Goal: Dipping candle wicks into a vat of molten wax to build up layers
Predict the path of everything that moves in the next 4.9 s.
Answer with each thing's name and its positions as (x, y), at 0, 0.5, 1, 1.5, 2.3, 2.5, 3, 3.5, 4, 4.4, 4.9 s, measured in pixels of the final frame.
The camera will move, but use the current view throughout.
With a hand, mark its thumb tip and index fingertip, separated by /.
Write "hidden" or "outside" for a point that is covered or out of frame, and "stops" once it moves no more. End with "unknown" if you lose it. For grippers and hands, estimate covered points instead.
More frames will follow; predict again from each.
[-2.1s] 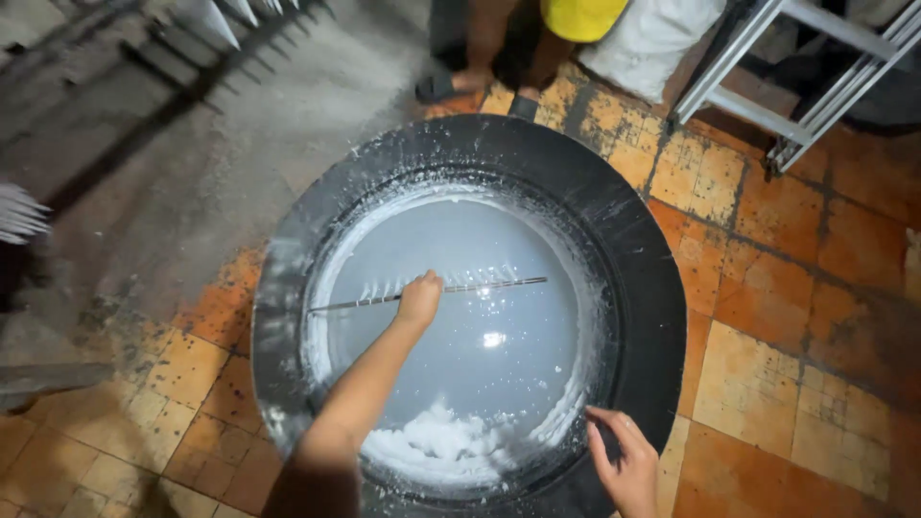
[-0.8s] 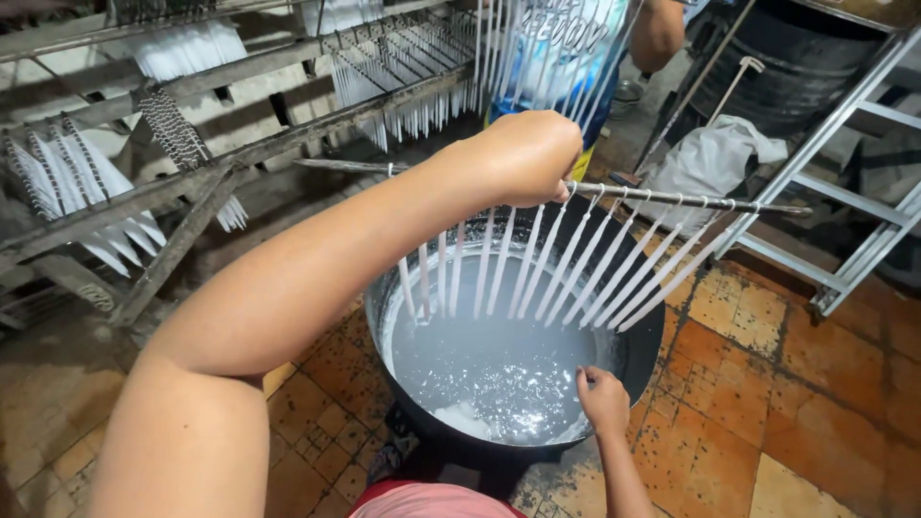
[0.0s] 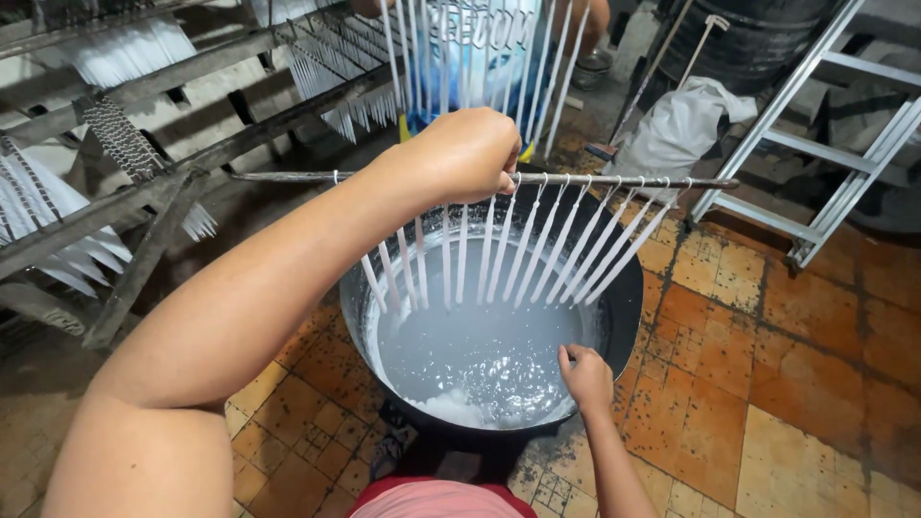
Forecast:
rod with hanging white candles: (486, 181) (485, 202) (474, 264) (466, 327) (480, 292) (485, 268) (515, 156) (525, 101) (504, 111) (494, 114) (487, 111)
left hand: (509, 192)/(497, 184) (496, 212)/(489, 205) (479, 267)/(474, 261) (464, 328)/(470, 325) (481, 295)/(478, 290) (490, 268)/(486, 260) (526, 162)/(518, 144) (491, 86)/(514, 92) (504, 115)/(495, 98) (508, 127)/(493, 105) (510, 126)/(494, 94)
right hand: (559, 351)/(562, 356) (611, 369)/(650, 371) (625, 375)/(648, 367) (621, 365)/(644, 358) (626, 376)/(645, 363) (623, 373)/(644, 360) (619, 364)/(640, 354) (624, 364)/(639, 354) (620, 342)/(621, 331) (612, 300)/(610, 280) (608, 300)/(610, 280)

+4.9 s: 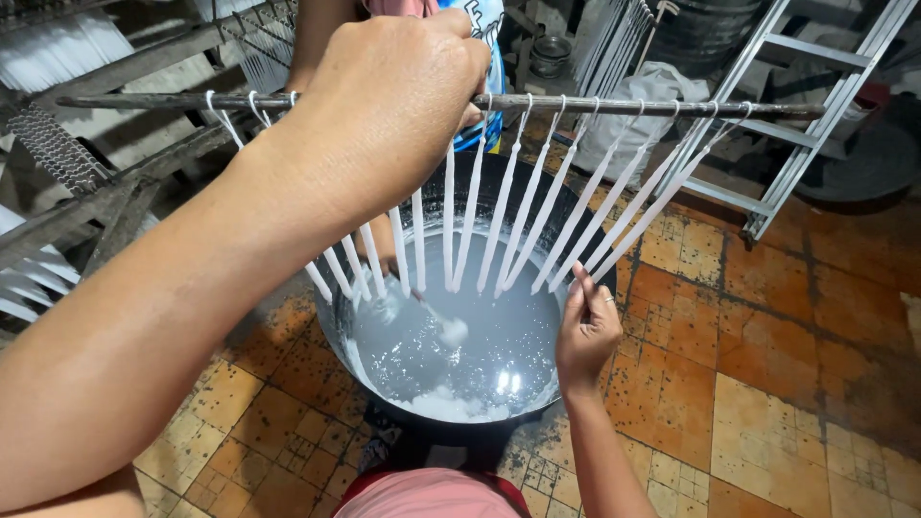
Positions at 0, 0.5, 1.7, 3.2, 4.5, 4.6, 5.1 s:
rod with hanging white candles: (449, 107) (444, 108) (466, 126) (493, 132) (451, 282) (449, 289) (444, 337)
left hand: (472, 120)/(455, 88) (462, 117)/(451, 100) (448, 111)/(469, 113) (482, 117)/(496, 121) (450, 275)/(456, 277) (448, 283)/(456, 284) (440, 333)/(447, 328)
right hand: (580, 288)/(581, 268) (581, 287)/(582, 268) (448, 340)/(438, 307) (445, 297)/(431, 269) (504, 372)/(509, 387) (505, 371)/(511, 389) (514, 373)/(516, 378)

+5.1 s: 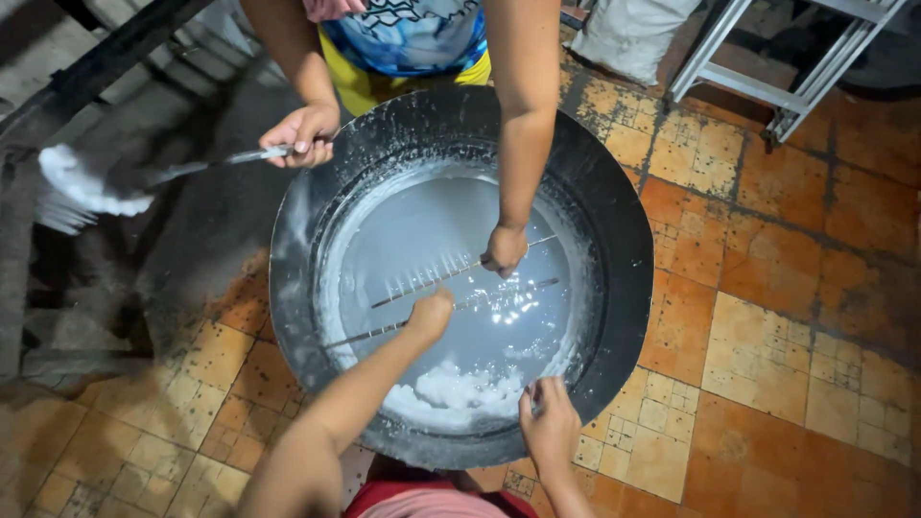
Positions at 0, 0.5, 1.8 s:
rod with hanging white candles: (440, 312) (449, 301) (540, 92)
left hand: (436, 308)/(443, 301) (444, 298)/(448, 299) (463, 35)/(512, 69)

